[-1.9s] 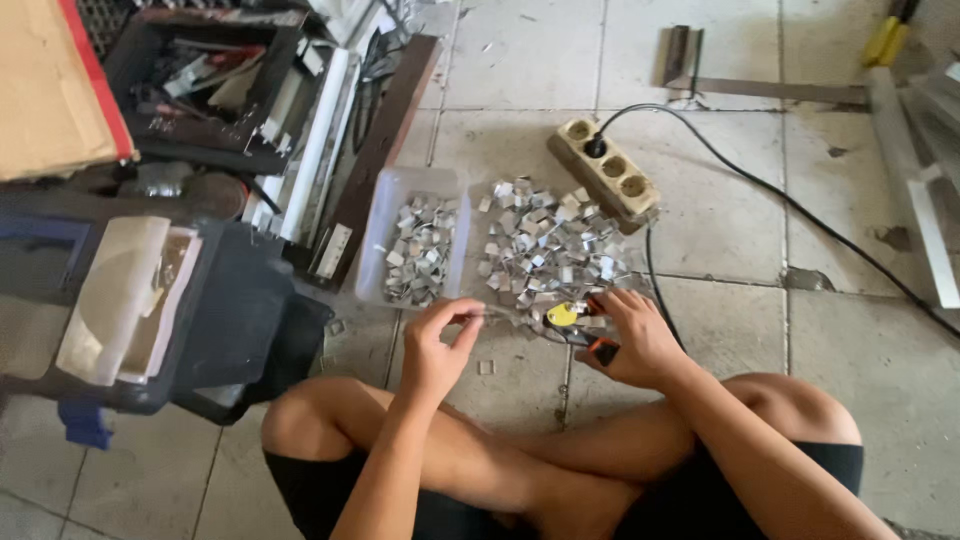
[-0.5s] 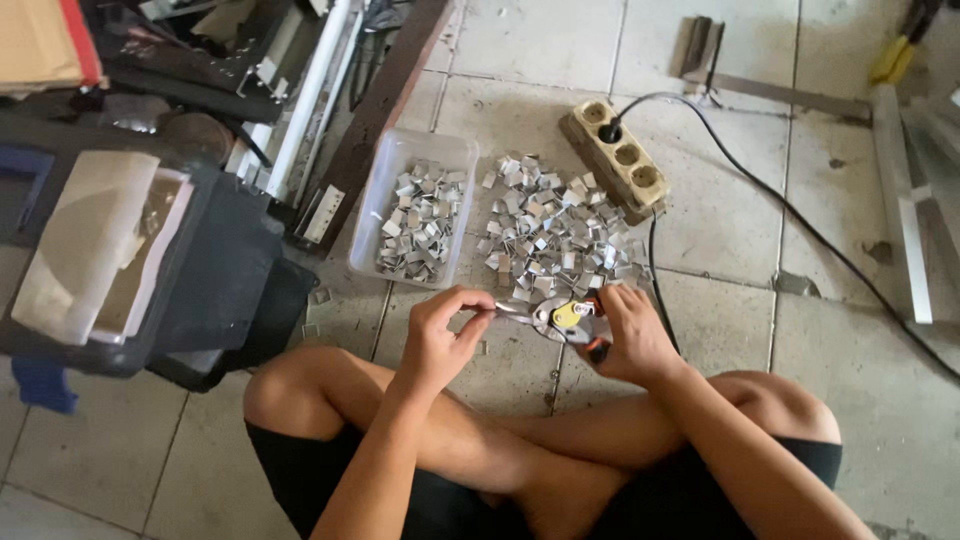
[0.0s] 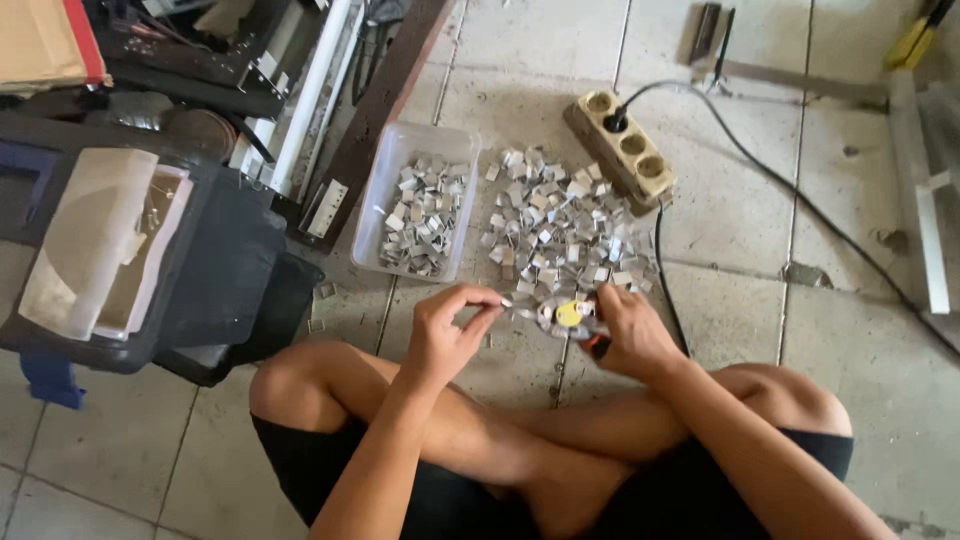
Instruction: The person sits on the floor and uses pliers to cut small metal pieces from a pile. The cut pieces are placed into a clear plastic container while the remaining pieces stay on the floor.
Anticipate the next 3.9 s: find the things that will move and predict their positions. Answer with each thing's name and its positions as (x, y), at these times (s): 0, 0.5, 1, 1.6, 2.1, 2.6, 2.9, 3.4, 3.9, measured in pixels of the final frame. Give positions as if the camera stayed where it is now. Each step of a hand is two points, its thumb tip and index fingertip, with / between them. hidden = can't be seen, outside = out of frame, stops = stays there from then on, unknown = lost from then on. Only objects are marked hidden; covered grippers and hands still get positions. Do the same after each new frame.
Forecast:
tin snips with yellow plate and orange-black handles: (569, 316) (603, 263) (595, 265) (568, 304) (561, 305) stops
small aluminium bracket: hidden hidden (519, 288) (487, 294) stops
left hand: (496, 307)/(501, 304) (476, 265)/(482, 246) (515, 301)/(513, 297) (489, 298)/(487, 285) (478, 284)/(473, 278) (487, 289)/(483, 282) stops
right hand: (587, 347)/(601, 317) (601, 297)/(637, 263) (603, 318)/(631, 262) (590, 340)/(605, 286) (575, 344)/(598, 287) (581, 338)/(601, 306) (587, 333)/(603, 308) (586, 330)/(604, 313) (572, 349)/(591, 303)

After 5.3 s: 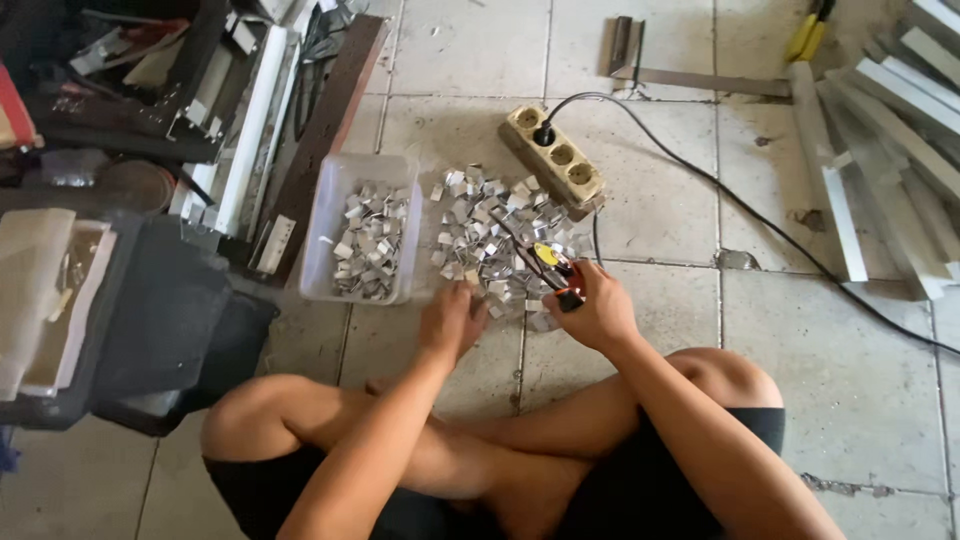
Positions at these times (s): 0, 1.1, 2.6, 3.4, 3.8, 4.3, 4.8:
tin snips with yellow plate and orange-black handles: (545, 260) (524, 297) (515, 321) (508, 321) (506, 324) (540, 272) (580, 239)
small aluminium bracket: (474, 291) (435, 300) (442, 315) (439, 312) (441, 313) hidden hidden
left hand: (479, 306)/(472, 299) (440, 312)/(438, 283) (438, 317)/(443, 308) (433, 323)/(437, 309) (432, 318)/(443, 309) (365, 236)/(364, 236) (458, 288)/(454, 267)
right hand: (550, 302)/(570, 279) (527, 328)/(550, 279) (531, 346)/(548, 311) (550, 343)/(543, 313) (517, 356)/(531, 308) (554, 313)/(567, 281) (559, 291)/(598, 260)

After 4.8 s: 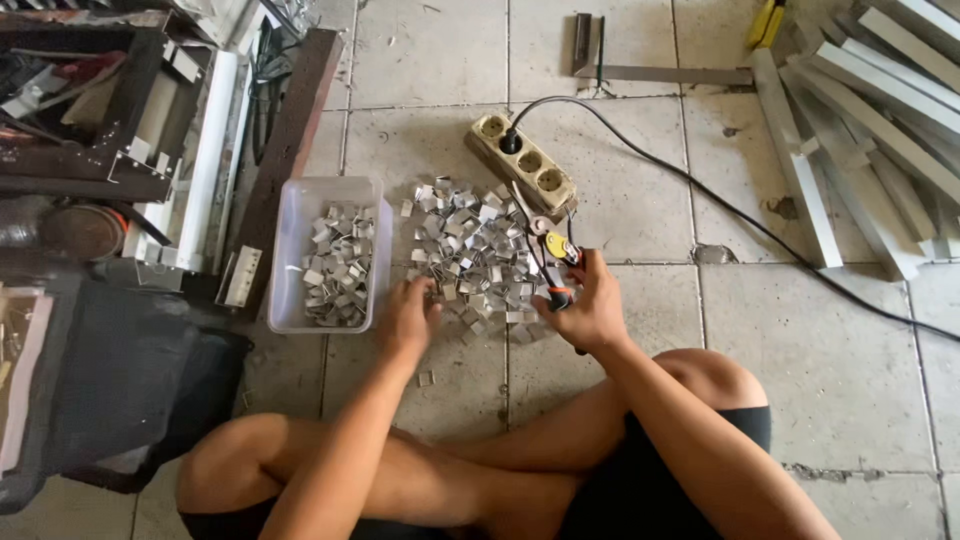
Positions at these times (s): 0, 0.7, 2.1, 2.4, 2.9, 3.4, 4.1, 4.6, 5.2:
tin snips with yellow plate and orange-black handles: (552, 249) (488, 341) (491, 345) (489, 331) (535, 256) (519, 276) (496, 333) (501, 340) (496, 341)
small aluminium bracket: (434, 293) (411, 356) (407, 354) (406, 332) hidden hidden hidden hidden hidden
small aluminium bracket: hidden hidden hidden hidden hidden (455, 327) (403, 342) stops
left hand: (435, 305)/(429, 284) (407, 359)/(408, 344) (416, 357)/(399, 338) (409, 342)/(400, 324) (461, 327)/(471, 317) (463, 330)/(457, 326) (398, 340)/(398, 316) (395, 349)/(393, 317) (402, 345)/(403, 318)
right hand: (536, 304)/(573, 269) (517, 371)/(515, 313) (517, 377)/(521, 330) (526, 354)/(533, 324) (546, 311)/(567, 278) (536, 331)/(557, 288) (526, 366)/(525, 319) (526, 356)/(535, 332) (515, 374)/(522, 329)

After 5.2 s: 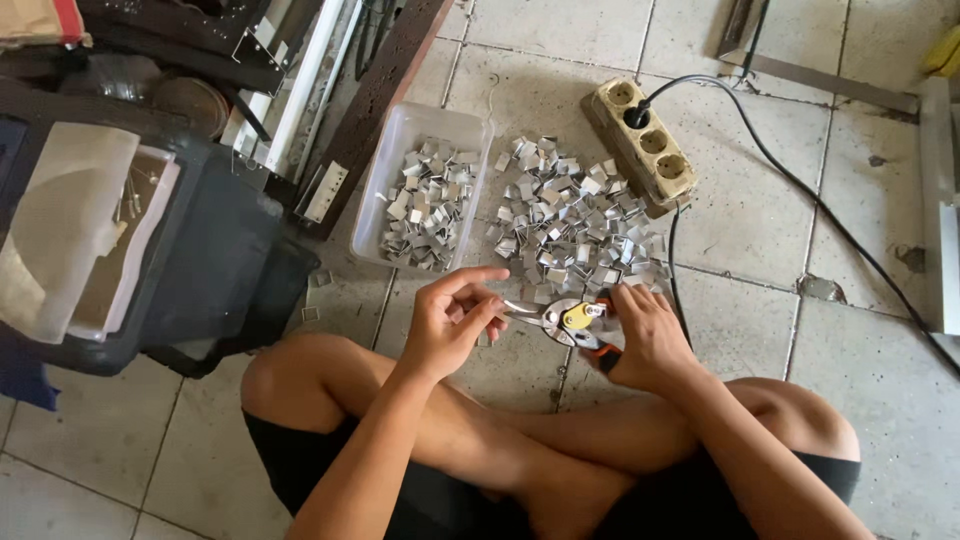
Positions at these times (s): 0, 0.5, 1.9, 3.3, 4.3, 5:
tin snips with yellow plate and orange-black handles: (576, 320) (636, 253) (574, 311) (582, 326) (597, 295) (650, 247)
left hand: (501, 303)/(506, 274) (419, 219)/(421, 215) (499, 308)/(491, 289) (498, 317)/(482, 305) (466, 255)/(468, 254) (528, 281)/(518, 262)
right hand: (587, 358)/(609, 315) (631, 300)/(665, 276) (592, 354)/(613, 287) (590, 353)/(614, 309) (622, 314)/(631, 288) (628, 304)/(672, 273)

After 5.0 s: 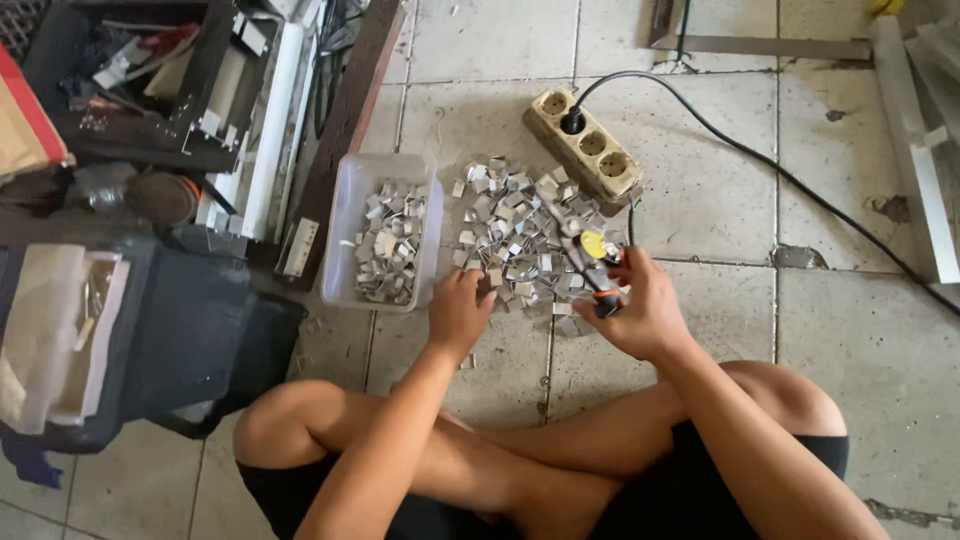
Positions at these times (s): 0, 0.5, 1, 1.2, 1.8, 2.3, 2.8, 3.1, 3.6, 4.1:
tin snips with yellow plate and orange-black handles: (590, 249) (560, 277) (536, 318) (541, 322) (542, 326) (543, 329) (554, 301) (577, 267) (592, 240) (608, 235)
small aluminium bracket: (492, 279) (468, 305) (448, 318) (445, 324) (450, 327) (454, 328) hidden hidden hidden hidden
pile of small aluminium brackets: (525, 235) (525, 235) (525, 235) (525, 235) (525, 235) (525, 235) (525, 235) (525, 235) (547, 241) (541, 288)
left hand: (493, 297)/(482, 281) (466, 314)/(480, 299) (447, 323)/(437, 291) (448, 327)/(444, 307) (453, 331)/(447, 317) (450, 333)/(438, 318) (401, 278)/(401, 283) (437, 247)/(406, 216) (554, 234)/(546, 179) (530, 280)/(520, 241)
right hand: (577, 308)/(616, 271) (574, 331)/(598, 282) (569, 361)/(573, 312) (579, 342)/(584, 318) (570, 363)/(578, 317) (568, 366)/(577, 318) (575, 335)/(588, 303) (581, 323)/(607, 273) (578, 306)/(623, 254) (584, 299)/(633, 253)

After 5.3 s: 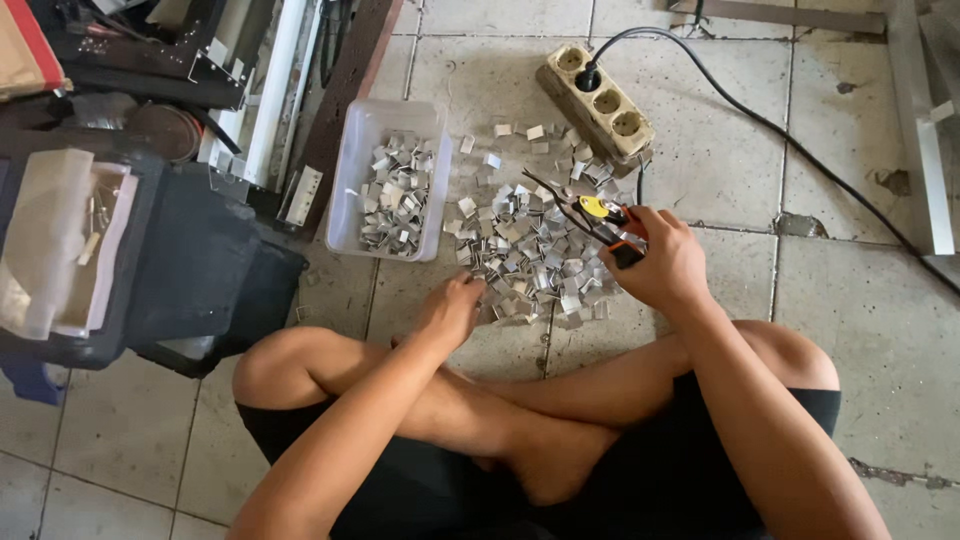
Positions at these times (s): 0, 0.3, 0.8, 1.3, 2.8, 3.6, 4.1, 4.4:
tin snips with yellow plate and orange-black handles: (591, 212) (590, 215) (551, 261) (543, 266) (643, 177) (637, 168) (614, 190) (559, 243)
small aluminium bracket: hidden (486, 288) (465, 258) (452, 255) hidden hidden hidden hidden
small aluminium bracket: hidden hidden hidden hidden hidden (541, 195) (514, 222) (474, 236)
left hand: (485, 303)/(480, 311) (478, 304)/(485, 294) (459, 264)/(454, 246) (449, 258)/(443, 257) (545, 145)/(514, 98) (538, 198)/(541, 191) (507, 223)/(508, 211) (466, 248)/(467, 234)
right hand: (606, 259)/(627, 218) (607, 263)/(629, 215) (578, 294)/(586, 234) (558, 293)/(570, 244) (623, 225)/(662, 199) (610, 223)/(651, 190) (603, 245)/(641, 196) (579, 280)/(593, 217)

